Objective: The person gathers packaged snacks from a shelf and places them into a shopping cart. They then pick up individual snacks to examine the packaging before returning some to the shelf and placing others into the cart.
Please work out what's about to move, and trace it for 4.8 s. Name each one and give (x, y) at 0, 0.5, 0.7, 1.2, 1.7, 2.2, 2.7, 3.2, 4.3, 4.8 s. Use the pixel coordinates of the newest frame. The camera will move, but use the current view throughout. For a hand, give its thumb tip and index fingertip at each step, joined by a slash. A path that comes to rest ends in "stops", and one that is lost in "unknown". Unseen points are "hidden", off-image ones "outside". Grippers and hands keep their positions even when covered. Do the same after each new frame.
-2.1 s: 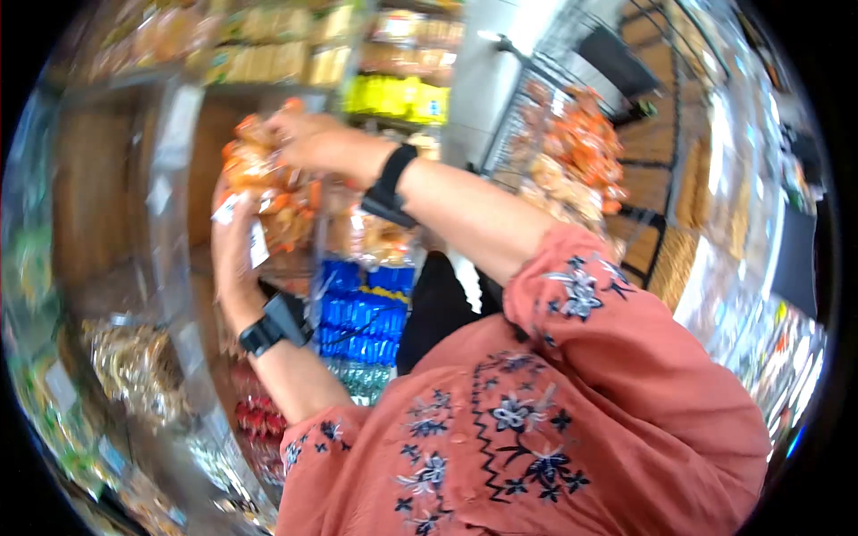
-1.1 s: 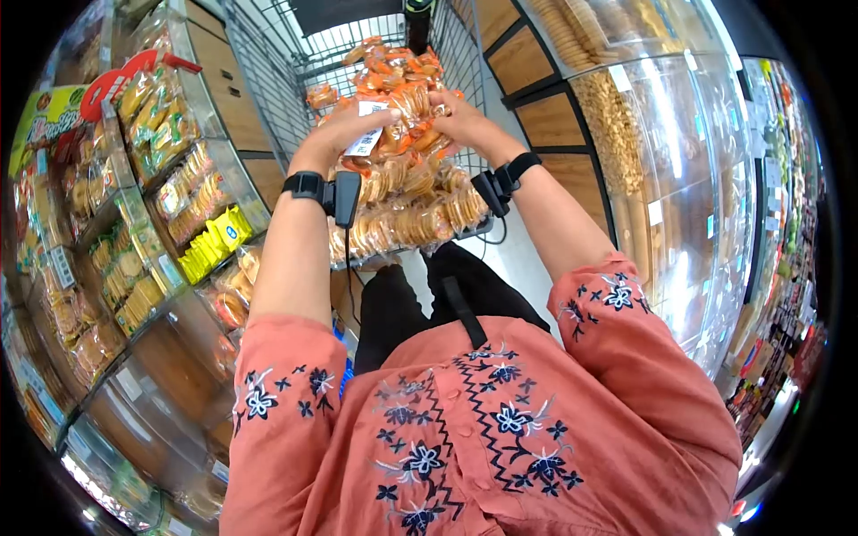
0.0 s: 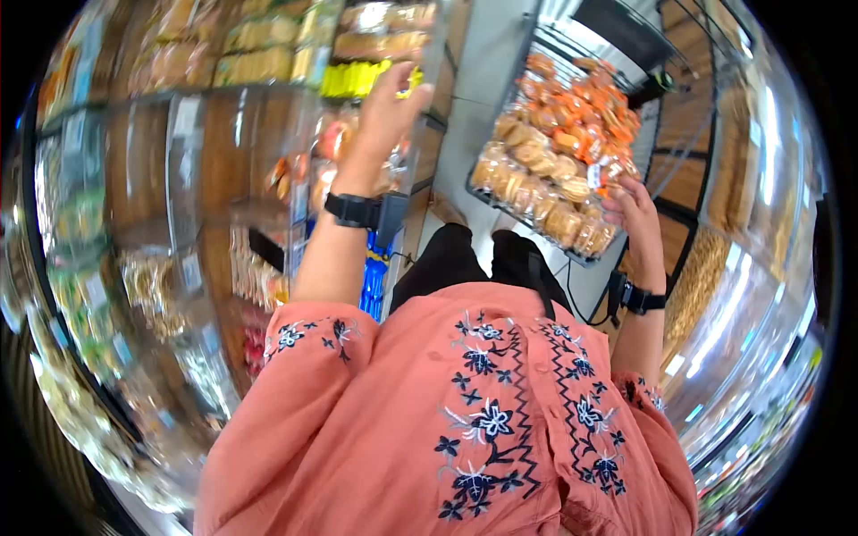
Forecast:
small orange-wrapped cake: (282, 177) (275, 176) (281, 168) (263, 164) (305, 172) (329, 163) (359, 156) (369, 153) (624, 200) (623, 184)
small orange-wrapped cakes: hidden hidden hidden (275, 183) (282, 188) (302, 179) (299, 184) (293, 186) (509, 134) (578, 149)
left hand: (426, 88)/(410, 67) (283, 157)/(286, 164) (295, 150)/(290, 156) (274, 152)/(271, 138) (283, 167)/(273, 143) (295, 189)/(290, 169) (294, 189)/(285, 192) (294, 202)/(295, 186) (560, 134)/(558, 130) (637, 168)/(627, 161)
right hand: (619, 191)/(616, 180) (496, 159)/(498, 148) (441, 155)/(443, 145) (317, 155)/(328, 145) (295, 145)/(299, 147) (313, 138)/(317, 142) (341, 132)/(341, 136) (346, 132)/(344, 140) (639, 204)/(645, 184) (641, 201)/(649, 185)

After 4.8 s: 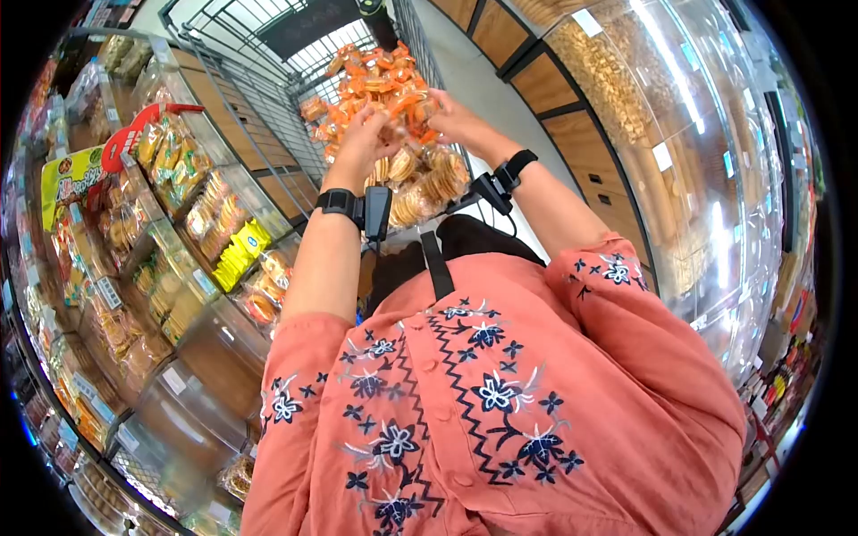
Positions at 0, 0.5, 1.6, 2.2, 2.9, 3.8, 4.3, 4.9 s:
small orange-wrapped cakes: (386, 131) (390, 114) (390, 114) hidden hidden hidden hidden hidden
round biscuit in clear wrapper: hidden (452, 170) (451, 189) (347, 235) (340, 249) (341, 264) (327, 269) (335, 266)
left hand: (388, 111)/(387, 111) (307, 192)/(310, 185) (304, 359)/(310, 343) (306, 312)/(314, 286) (315, 262)/(315, 236) (320, 278)/(326, 261) (311, 288)/(313, 272) (320, 284)/(320, 269)
right hand: (426, 121)/(428, 95) (453, 153)/(442, 139) (466, 182)/(454, 182) (366, 220)/(366, 211) (366, 236)/(356, 231) (357, 221)/(349, 213) (444, 167)/(423, 153) (457, 197)/(433, 169)

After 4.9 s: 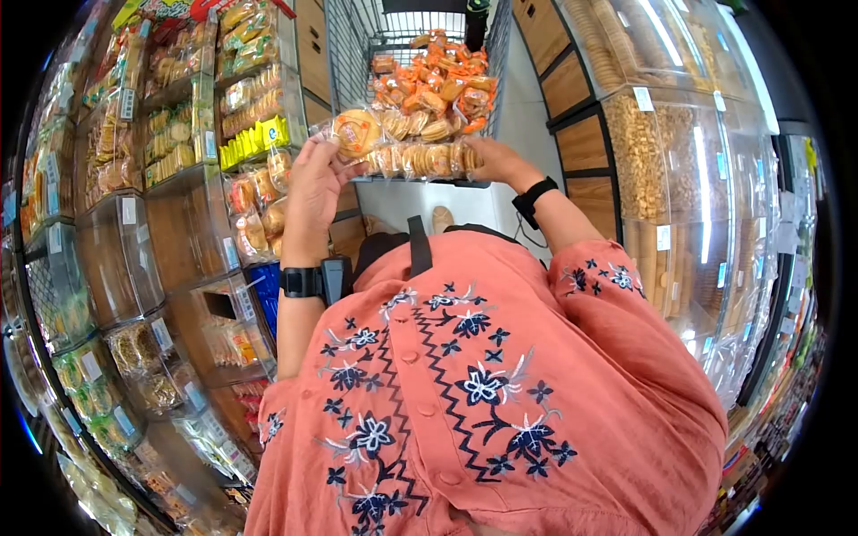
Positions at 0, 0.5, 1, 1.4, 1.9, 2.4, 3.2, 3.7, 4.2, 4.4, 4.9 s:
round biscuit in clear wrapper: (355, 133) (355, 132) (354, 133) (354, 130) (331, 128) (347, 138) (343, 135) (348, 134) (351, 137) stops
round biscuit in clear wrapper: (472, 158) (461, 157) (472, 128) (418, 111) (378, 130) (361, 133) (379, 115) (382, 116) (374, 122) (366, 130) (356, 135)
left hand: (333, 138)/(339, 132) (333, 137)/(341, 128) (332, 140)/(338, 134) (331, 137)/(337, 130) (310, 141)/(313, 134) (335, 138)/(341, 128) (321, 138)/(328, 133) (325, 136)/(335, 131) (328, 135)/(340, 131) (335, 133)/(348, 129) (348, 135)/(354, 131)
right hand: (473, 171)/(463, 139) (472, 168)/(471, 143) (487, 127)/(483, 110) (446, 115)/(431, 101) (418, 106)/(399, 107) (396, 119)/(396, 126) (415, 104)/(412, 111) (416, 105)/(416, 116) (409, 110)/(404, 119) (395, 116)/(393, 120) (429, 103)/(424, 104)

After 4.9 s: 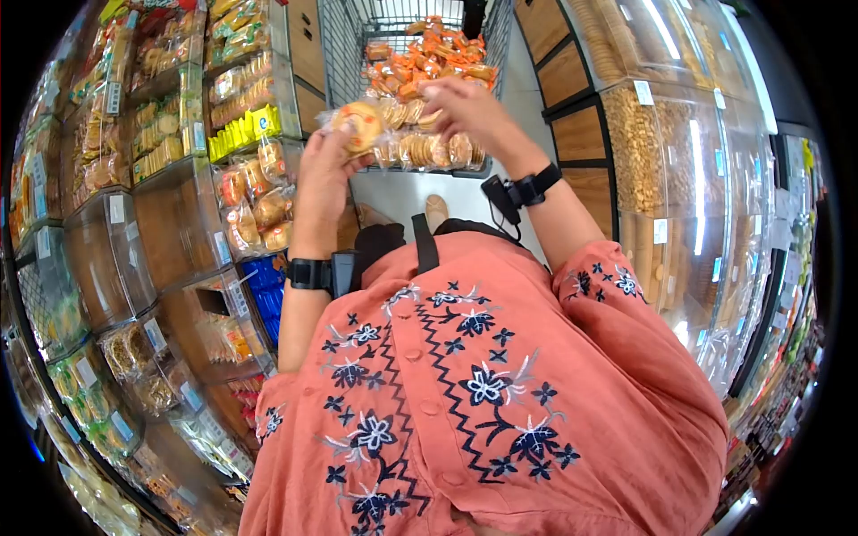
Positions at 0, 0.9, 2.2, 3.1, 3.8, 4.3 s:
round biscuit in clear wrapper: (353, 133) (340, 133) (209, 190) (219, 188) (242, 191) (242, 197)
round biscuit in clear wrapper: (358, 127) (344, 128) (219, 194) (220, 193) (244, 193) (245, 198)
round biscuit in clear wrapper: (475, 153) (463, 124) (330, 136) (265, 189) (237, 181) (244, 187)
left hand: (346, 126)/(352, 121) (332, 130)/(335, 124) (202, 215)/(191, 178) (201, 206)/(209, 191) (226, 193)/(232, 181) (220, 203)/(236, 183)
right hand: (433, 93)/(425, 94) (475, 125)/(472, 105) (381, 120)/(354, 90) (299, 146)/(282, 138) (266, 154)/(280, 147) (270, 152)/(286, 150)

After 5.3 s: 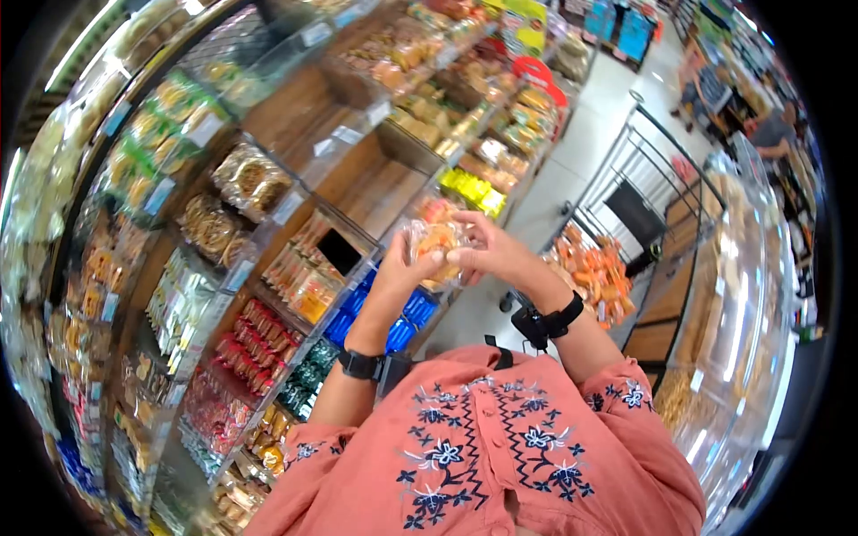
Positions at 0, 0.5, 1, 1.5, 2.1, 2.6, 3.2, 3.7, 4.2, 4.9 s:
round biscuit in clear wrapper: (432, 252) (328, 255) (286, 114) (283, 144) stops
round biscuit in clear wrapper: (434, 251) (331, 255) (288, 114) (286, 146) stops
round biscuit in clear wrapper: (438, 248) (335, 254) (291, 116) (289, 148) stops
left hand: (437, 251)/(426, 228) (330, 265)/(307, 233) (263, 312)/(255, 304) (255, 318)/(252, 321) (270, 312)/(269, 315) (277, 315)/(278, 320) (321, 286)/(325, 283) (469, 251)/(471, 249) (553, 271)/(550, 269) (552, 293)/(545, 291)
right hand: (451, 254)/(453, 226) (338, 273)/(333, 240) (296, 120)/(290, 99) (293, 149)/(276, 127) (292, 151)/(288, 137) (292, 150)/(297, 144) (320, 73)/(321, 72) (583, 233)/(577, 228) (643, 311)/(637, 312) (615, 336)/(613, 332)

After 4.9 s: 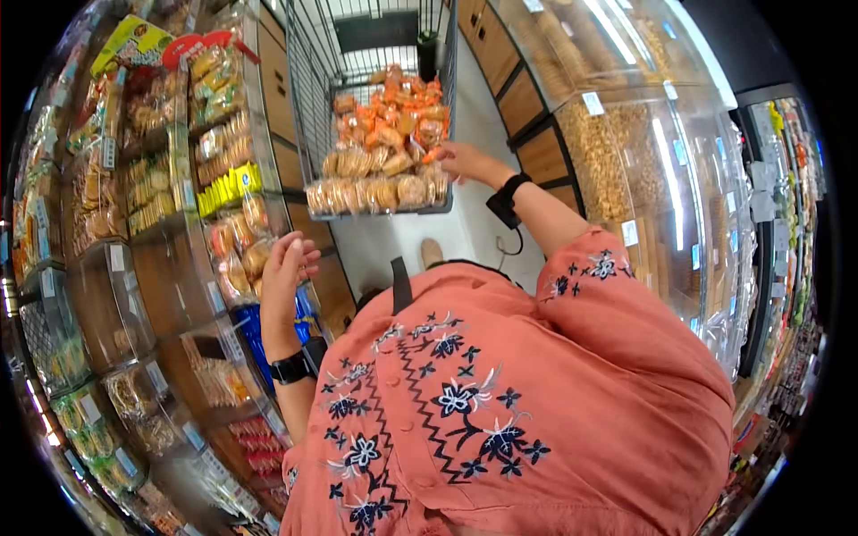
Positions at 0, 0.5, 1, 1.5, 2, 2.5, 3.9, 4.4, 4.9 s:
round biscuit in clear wrapper: (412, 192) (408, 189) (413, 158) (367, 178) (331, 191) (299, 209) (300, 208) stops
round biscuit in clear wrapper: (386, 193) (386, 193) (386, 193) (388, 191) (390, 190) (393, 188) (369, 165) (335, 194) (339, 192)
left hand: (296, 242)/(302, 235) (306, 250)/(310, 245) (337, 220)/(332, 210) (360, 177)/(362, 165) (310, 188)/(322, 178) (280, 212)/(289, 205) (281, 213)/(288, 202) (287, 211)/(292, 201) (292, 207)/(303, 195)
right hand: (439, 165)/(436, 160) (413, 206)/(409, 170) (403, 165)/(407, 152) (385, 164)/(382, 171) (351, 166)/(351, 173) (393, 186)/(382, 170) (390, 153)/(373, 147) (353, 175)/(341, 173) (347, 171)/(345, 174)

